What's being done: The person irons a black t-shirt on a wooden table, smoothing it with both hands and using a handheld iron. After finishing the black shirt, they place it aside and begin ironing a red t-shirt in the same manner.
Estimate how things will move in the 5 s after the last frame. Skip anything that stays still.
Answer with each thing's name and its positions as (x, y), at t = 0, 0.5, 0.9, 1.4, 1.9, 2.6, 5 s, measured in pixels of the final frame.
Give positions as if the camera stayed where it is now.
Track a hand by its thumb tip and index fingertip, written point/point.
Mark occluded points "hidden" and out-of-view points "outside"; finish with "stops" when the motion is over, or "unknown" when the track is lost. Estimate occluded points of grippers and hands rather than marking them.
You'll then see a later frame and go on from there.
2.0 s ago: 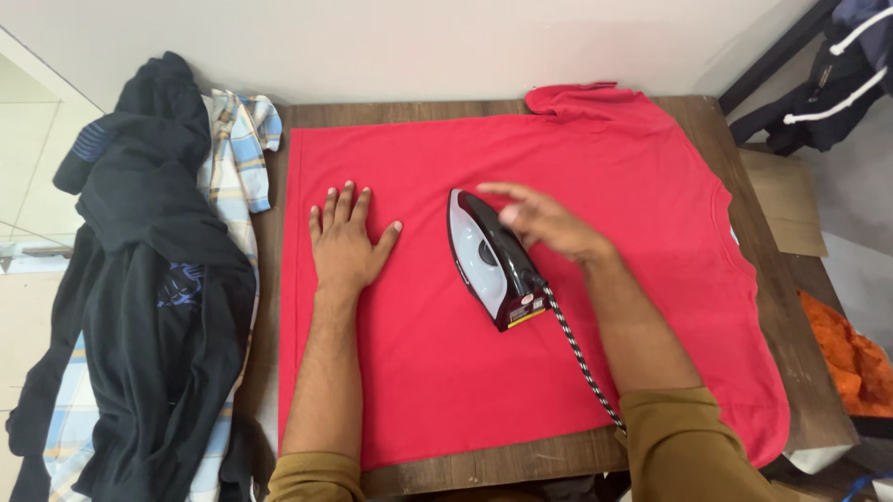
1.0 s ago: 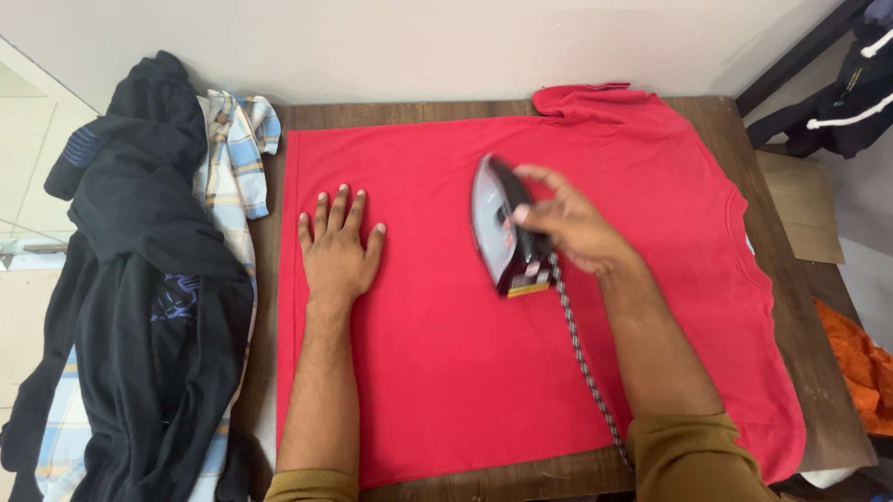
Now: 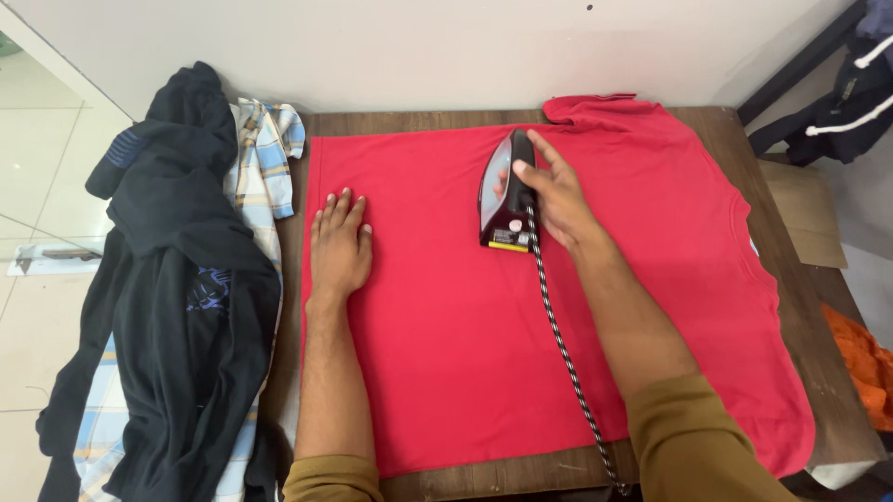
black and grey clothes iron: (509, 195) (447, 348) (460, 260) (468, 208) (435, 381) (417, 183) (394, 364)
left hand: (366, 227)/(360, 196) (367, 227)/(357, 195) (368, 228)/(357, 194) (366, 226)/(358, 194) (366, 226)/(359, 193) (363, 223)/(358, 194) (271, 194)/(314, 173)
right hand: (518, 168)/(531, 134) (449, 343)/(448, 277) (457, 236)/(470, 196) (459, 174)/(475, 145) (426, 371)/(433, 314) (401, 146)/(419, 121) (359, 287)/(352, 265)

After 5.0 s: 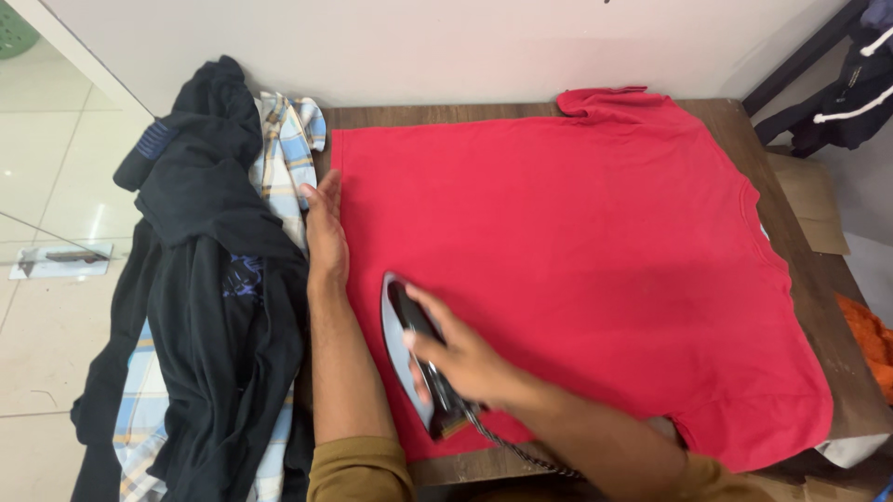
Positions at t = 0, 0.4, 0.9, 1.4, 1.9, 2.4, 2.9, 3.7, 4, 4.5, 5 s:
black and grey clothes iron: (421, 358) (405, 190) (464, 284) (515, 352) (453, 172) (506, 283) (561, 377) (484, 196) (548, 300) (588, 355) (522, 243)
left hand: (303, 193)/(339, 175) (333, 191)/(350, 180) (395, 221)/(377, 191) (411, 216)/(392, 187) (421, 218)/(404, 188) (420, 219)/(403, 189) (421, 223)/(403, 193) (429, 221)/(413, 190) (431, 224)/(412, 191) (464, 223)/(412, 192) (470, 211)/(464, 183)
right hand: (390, 283)/(380, 262) (386, 147)/(401, 125) (453, 255)/(457, 217) (513, 326)/(505, 286) (437, 133)/(441, 114) (496, 249)/(492, 219) (564, 352)/(550, 309) (474, 154)/(479, 134) (546, 264)/(534, 234) (590, 326)/(572, 288) (516, 202)/(514, 176)

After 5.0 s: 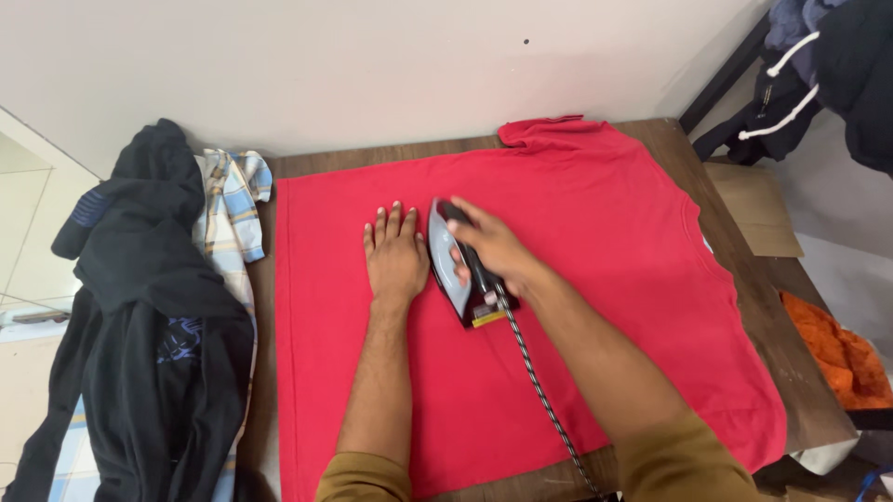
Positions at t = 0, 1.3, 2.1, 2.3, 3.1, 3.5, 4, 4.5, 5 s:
black and grey clothes iron: (465, 265) (529, 354) (500, 253) (526, 345) (473, 215) (466, 235) (566, 227) (570, 246) (492, 362)
left hand: (418, 234)/(410, 207) (437, 237)/(426, 209) (440, 239)/(436, 210) (441, 240)/(434, 211) (427, 235)/(429, 211) (414, 224)/(421, 207) (435, 237)/(425, 212) (443, 241)/(428, 209) (442, 242)/(428, 210)
right hand: (451, 226)/(454, 198) (526, 320)/(518, 287) (490, 211)/(495, 188) (521, 305)/(517, 272) (479, 164)/(503, 152) (473, 186)/(515, 175) (592, 179)/(635, 181) (586, 198)/(607, 185) (482, 325)/(503, 279)

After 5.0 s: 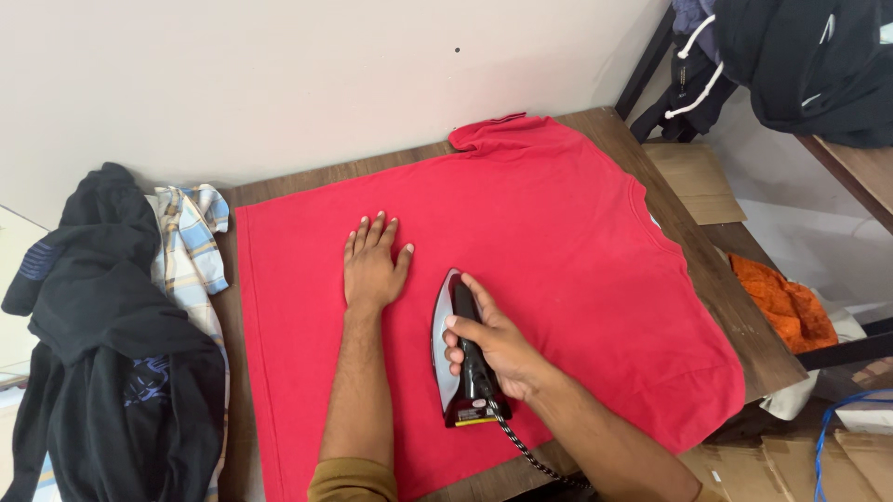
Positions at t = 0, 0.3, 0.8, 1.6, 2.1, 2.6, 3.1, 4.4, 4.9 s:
black and grey clothes iron: (466, 353) (462, 281) (463, 206) (486, 336) (430, 206) (482, 286) (512, 402) (510, 422) (426, 268)
left hand: (408, 247)/(391, 219) (404, 244)/(391, 218) (402, 240)/(392, 216) (397, 239)/(391, 214) (394, 239)/(389, 214) (386, 235)/(378, 207) (418, 232)/(377, 202) (359, 398)/(317, 349) (327, 401)/(296, 371)
right hand: (450, 318)/(467, 274) (450, 240)/(461, 211) (451, 162)/(462, 144) (464, 295)/(460, 267) (409, 163)/(417, 146) (467, 280)/(430, 257) (536, 421)/(469, 425) (536, 443)/(463, 429) (408, 250)/(398, 224)

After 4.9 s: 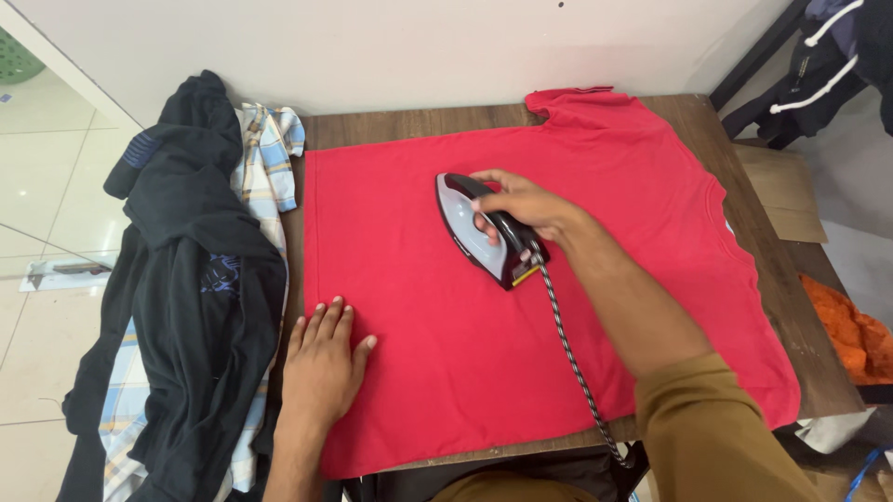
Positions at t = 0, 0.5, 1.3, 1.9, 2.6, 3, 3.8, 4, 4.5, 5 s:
black and grey clothes iron: (487, 230) (440, 279) (437, 280) (373, 381) (427, 315) (412, 335) (364, 216) (352, 202) (414, 290) (432, 257)
left hand: (370, 338)/(345, 305) (351, 219)/(351, 194) (339, 207)/(352, 186) (350, 205)/(353, 192) (351, 200)/(350, 190) (327, 196)/(332, 188) (326, 190)/(318, 174) (318, 188)/(314, 175) (344, 194)/(343, 184) (379, 187)/(379, 172)
right hand: (475, 208)/(466, 183) (425, 274)/(397, 247) (420, 278)/(407, 247) (357, 385)/(334, 366) (408, 300)/(389, 268) (396, 315)/(382, 287) (340, 178)/(347, 159) (331, 161)/(338, 145) (407, 263)/(408, 231) (426, 225)/(429, 201)

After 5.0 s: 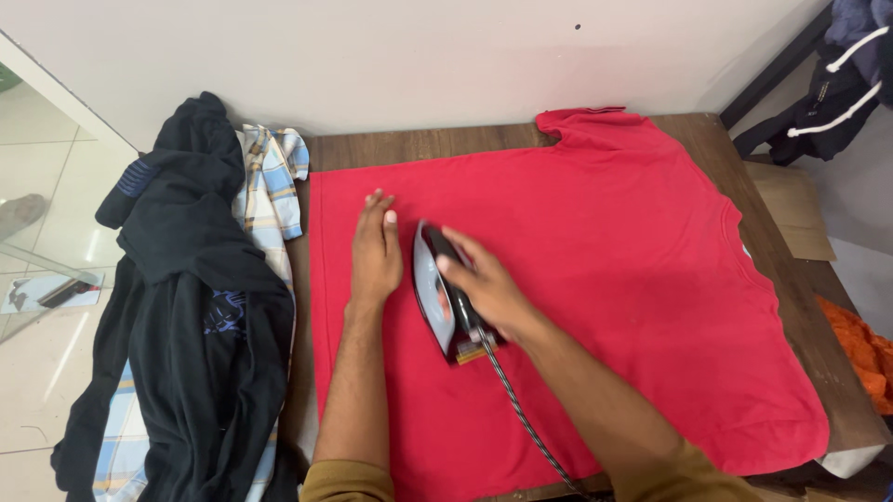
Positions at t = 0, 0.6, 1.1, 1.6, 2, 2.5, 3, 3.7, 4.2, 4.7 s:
black and grey clothes iron: (449, 294) (445, 262) (499, 335) (496, 200) (531, 308) (553, 267) (541, 211) (540, 248) (530, 242) (503, 252)
left hand: (390, 216)/(389, 199) (407, 225)/(402, 206) (441, 251)/(402, 206) (443, 252)/(401, 204) (445, 253)/(401, 204) (444, 253)/(401, 205) (444, 254)/(401, 207) (439, 258)/(405, 214) (438, 255)/(406, 218) (427, 245)/(404, 215)
right hand: (443, 261)/(444, 232) (436, 225)/(439, 196) (500, 305)/(498, 269) (495, 160)/(498, 141) (535, 276)/(531, 244) (558, 231)/(552, 206) (549, 168)/(563, 147) (556, 201)/(575, 170) (547, 192)/(542, 186) (502, 206)/(491, 207)

